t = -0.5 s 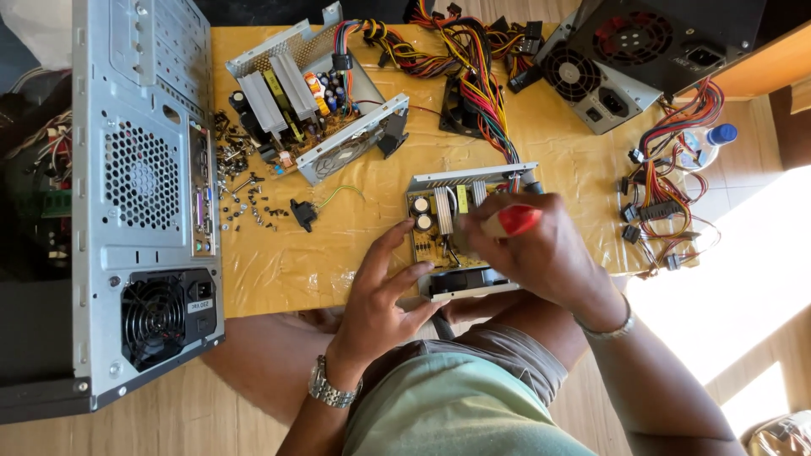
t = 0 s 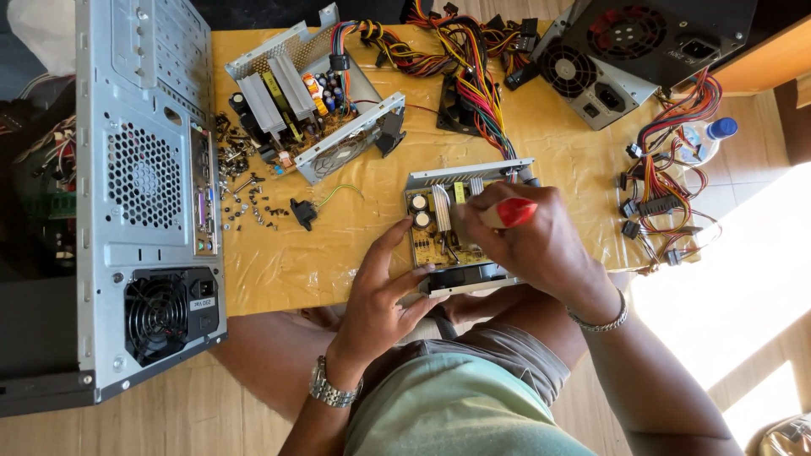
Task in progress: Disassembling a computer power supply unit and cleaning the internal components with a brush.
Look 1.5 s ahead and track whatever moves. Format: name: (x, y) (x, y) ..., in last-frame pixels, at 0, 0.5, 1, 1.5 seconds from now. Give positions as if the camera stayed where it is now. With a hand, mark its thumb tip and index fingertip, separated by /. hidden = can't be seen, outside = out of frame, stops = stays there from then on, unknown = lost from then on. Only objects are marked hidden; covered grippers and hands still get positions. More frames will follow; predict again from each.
red-handled brush: (497, 215) (489, 228) (521, 259) (530, 265)
left hand: (442, 296)/(435, 277) (437, 295)/(434, 286) (414, 289)/(409, 281) (411, 274)/(408, 263)
right hand: (465, 204)/(474, 213) (459, 236)/(467, 236) (488, 266)/(489, 259) (506, 261)/(495, 247)

